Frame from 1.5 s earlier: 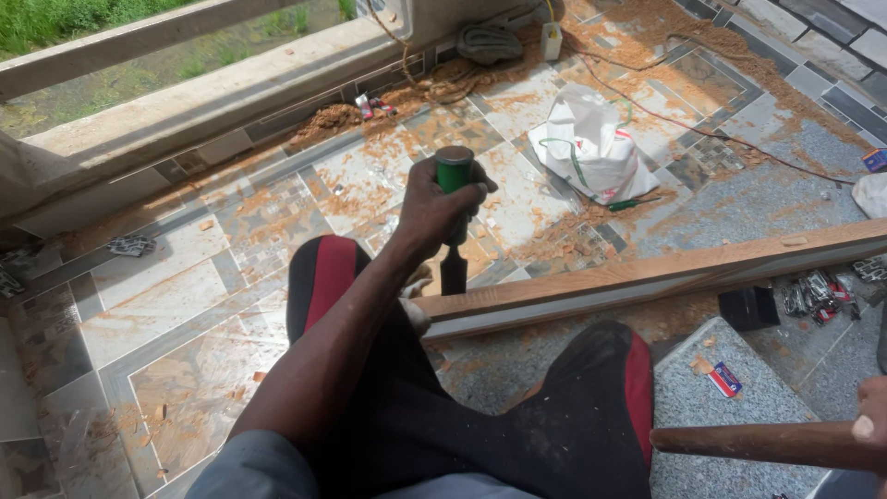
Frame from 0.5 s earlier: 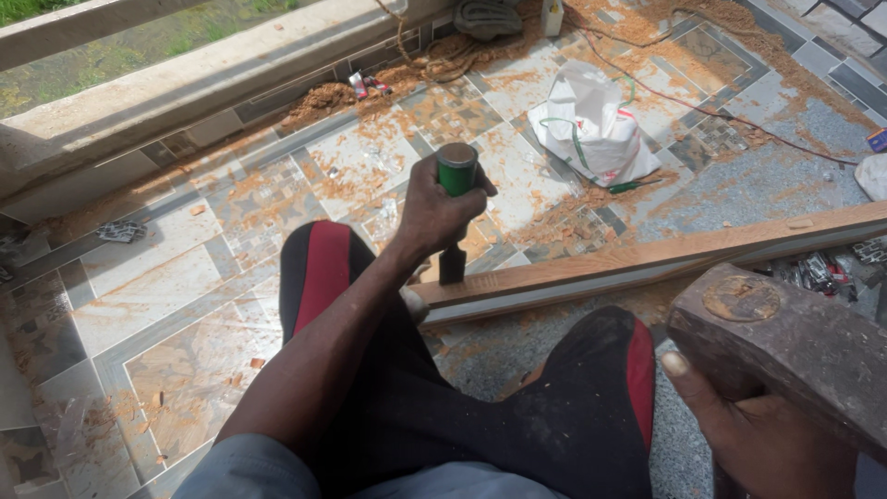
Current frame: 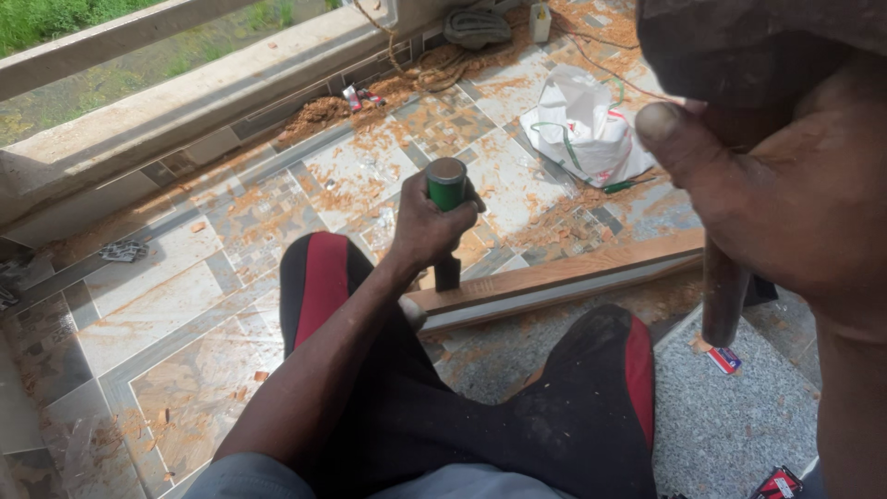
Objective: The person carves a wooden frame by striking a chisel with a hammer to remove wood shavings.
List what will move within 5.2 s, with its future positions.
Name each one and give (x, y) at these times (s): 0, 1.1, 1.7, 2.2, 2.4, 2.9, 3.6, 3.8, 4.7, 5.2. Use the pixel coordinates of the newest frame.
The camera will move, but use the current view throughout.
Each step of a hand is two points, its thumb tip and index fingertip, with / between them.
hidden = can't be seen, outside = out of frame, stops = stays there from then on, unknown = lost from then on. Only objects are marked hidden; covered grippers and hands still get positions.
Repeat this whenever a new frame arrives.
adze-like hammer with wooden handle: (741, 118) (551, 135) (472, 153) (502, 194) (525, 194) (542, 197) (622, 116) (485, 156) (574, 211) (639, 105)
right hand: (649, 132)/(665, 86) (515, 186)/(538, 163) (493, 187)/(495, 146) (502, 229)/(512, 196) (521, 227)/(536, 208) (537, 231)/(550, 204) (540, 82)/(555, 54) (495, 185)/(503, 149) (574, 240)/(589, 204) (587, 104)/(604, 52)

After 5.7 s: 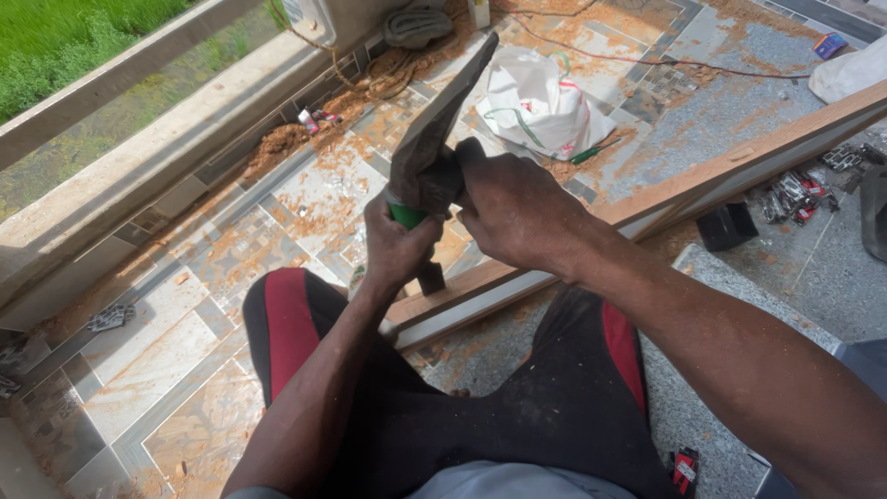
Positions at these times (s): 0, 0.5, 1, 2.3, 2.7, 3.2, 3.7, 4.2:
green-handled chisel: (416, 233) (417, 224) (425, 221) (440, 217) (443, 227) (406, 234) (405, 237) (391, 237)
adze-like hammer with wooden handle: (455, 187) (544, 225) (549, 224) (484, 141) (478, 178) (471, 157) (449, 191) (468, 207)
left hand: (436, 213)/(433, 201) (440, 199)/(436, 194) (447, 198)/(442, 194) (467, 202)/(461, 192) (469, 212)/(465, 199) (433, 216)/(423, 211) (430, 221)/(426, 210) (423, 206)/(413, 208)
right hand: (466, 214)/(470, 182) (538, 248)/(545, 217) (544, 249)/(552, 212) (487, 149)/(497, 112) (482, 202)/(493, 177) (454, 188)/(461, 154) (443, 221)/(449, 183) (456, 238)/(465, 207)

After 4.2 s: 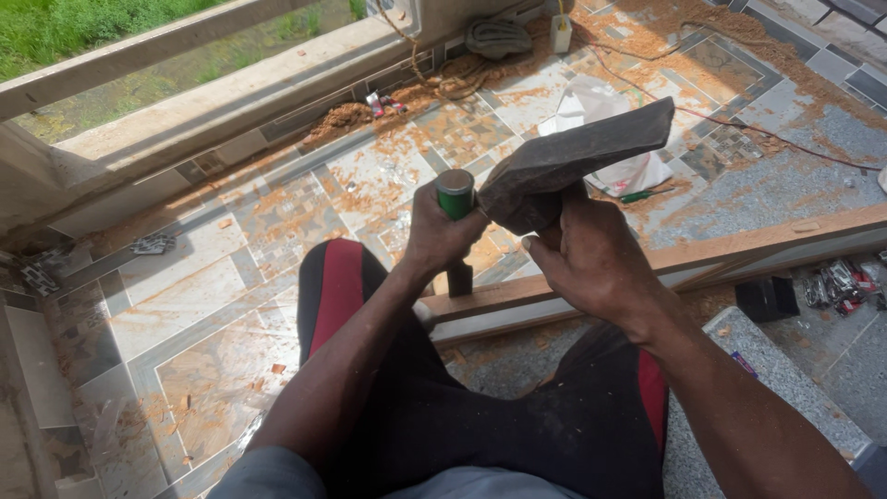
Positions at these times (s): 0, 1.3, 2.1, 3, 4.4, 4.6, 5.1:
green-handled chisel: (457, 227) (518, 238) (539, 255) (548, 260) (526, 271) (525, 277) (523, 282)
adze-like hammer with wooden handle: (547, 215) hidden (588, 462) (808, 291) (623, 296) (644, 305) (621, 311)
left hand: (495, 205)/(484, 205) (540, 238)/(546, 202) (591, 259)/(578, 237) (593, 265)/(592, 238) (568, 286)/(573, 262) (561, 291)/(568, 266) (554, 294)/(562, 272)
right hand: (528, 241)/(544, 214) (539, 422)/(551, 389) (576, 483)/(588, 443) (750, 232)/(804, 177) (605, 295)/(630, 260) (614, 300)/(624, 290) (593, 308)/(620, 276)

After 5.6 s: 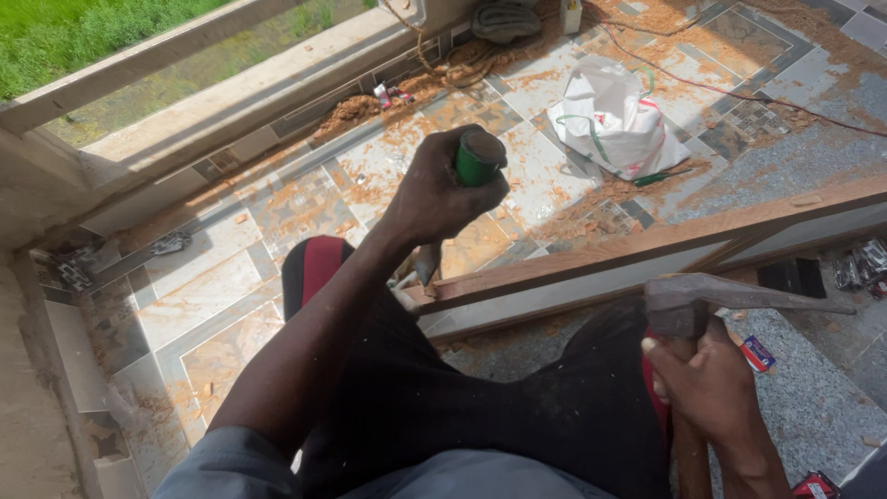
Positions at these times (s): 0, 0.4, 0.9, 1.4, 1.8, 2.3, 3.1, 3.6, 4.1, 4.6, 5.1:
green-handled chisel: (456, 201) (445, 204) (471, 234) (466, 251) (467, 263) (449, 253) (435, 244) (423, 256) (481, 235) (498, 240) (509, 245)
adze-like hammer with wooden handle: (679, 347) (621, 391) (598, 403) (594, 405) (595, 406) (596, 406) (654, 309) (506, 259) (636, 355) (642, 389) (759, 243)
left hand: (503, 187)/(496, 170) (482, 187)/(475, 178) (505, 225)/(500, 209) (504, 246)/(502, 229) (494, 274)/(497, 256) (475, 256)/(478, 241) (468, 246)/(467, 229) (456, 253)/(455, 234) (518, 229)/(519, 213) (534, 240)/(535, 218) (540, 248)/(549, 226)
right hand: (645, 342)/(667, 331) (592, 391)/(608, 391) (576, 407)/(591, 403) (575, 411)/(590, 406) (573, 410)/(590, 407) (571, 408)/(589, 403) (612, 306)/(640, 271) (485, 278)/(487, 224) (601, 355)/(623, 343) (610, 390)/(630, 376) (699, 220)/(712, 240)

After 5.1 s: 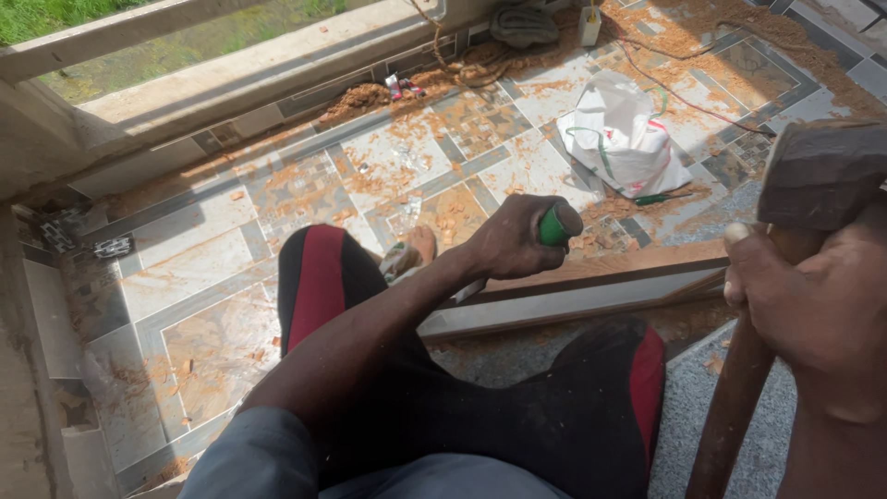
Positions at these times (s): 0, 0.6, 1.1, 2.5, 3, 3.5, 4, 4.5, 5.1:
green-handled chisel: (527, 247) (525, 252) (529, 253) (518, 260) (485, 243) (432, 230) (459, 241) (490, 251) (511, 239)
adze-like hammer with wooden handle: (783, 270) (782, 264) (666, 298) (639, 277) (699, 297) (612, 382) (594, 402) (587, 403) (732, 235)
left hand: (558, 253)/(569, 231) (560, 256)/(574, 234) (563, 261)/(580, 239) (546, 269)/(556, 252) (522, 246)/(529, 225) (465, 221)/(462, 207) (490, 241)/(493, 228) (521, 257)/(527, 240) (547, 244)/(558, 218)
right hand: (724, 241)/(734, 263) (722, 236)/(748, 215) (632, 276)/(651, 263) (614, 264)/(645, 243) (663, 270)/(685, 259) (586, 376)/(602, 374) (572, 402)/(590, 399) (567, 404)/(582, 401) (681, 213)/(693, 219)

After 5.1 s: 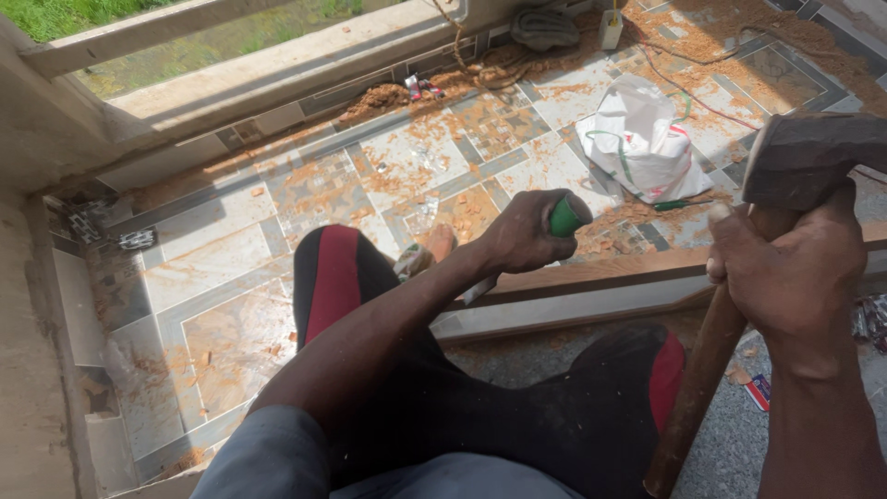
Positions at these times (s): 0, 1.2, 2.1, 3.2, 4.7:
green-handled chisel: (532, 241) (531, 255) (446, 232) (477, 255) (504, 228)
adze-like hammer with wooden handle: (762, 243) (672, 271) (634, 393) (622, 397) (656, 381)
left hand: (569, 246)/(580, 221) (562, 259)/(580, 239) (479, 230)/(480, 218) (511, 263)/(510, 246) (539, 222)/(539, 209)
right hand: (709, 219)/(722, 225) (631, 251)/(665, 225) (609, 391)/(621, 404) (597, 399)/(614, 398) (622, 376)/(648, 367)

